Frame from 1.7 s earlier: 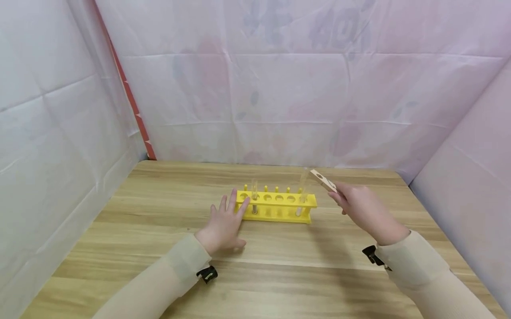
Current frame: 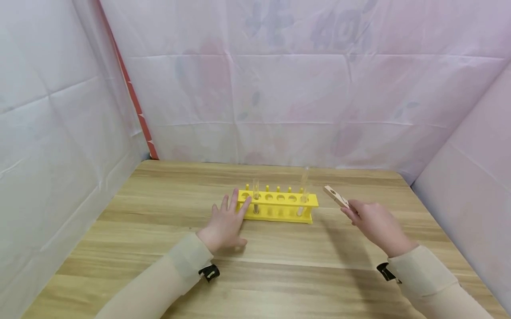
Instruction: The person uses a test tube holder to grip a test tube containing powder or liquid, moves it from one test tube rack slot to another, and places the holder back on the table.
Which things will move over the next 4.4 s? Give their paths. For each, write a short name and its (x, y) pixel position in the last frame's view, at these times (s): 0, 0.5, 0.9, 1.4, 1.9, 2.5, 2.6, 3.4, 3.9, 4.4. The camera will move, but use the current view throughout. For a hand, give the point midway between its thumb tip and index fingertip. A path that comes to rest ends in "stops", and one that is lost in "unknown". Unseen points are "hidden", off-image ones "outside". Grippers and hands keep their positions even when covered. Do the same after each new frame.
wooden test tube holder: (338, 198) (337, 202) (337, 206) (335, 208) (335, 213) (338, 219) (338, 218) (338, 222) stops
right hand: (357, 215) (359, 220) (358, 224) (356, 226) (357, 230) (360, 235) (360, 235) (359, 238) stops

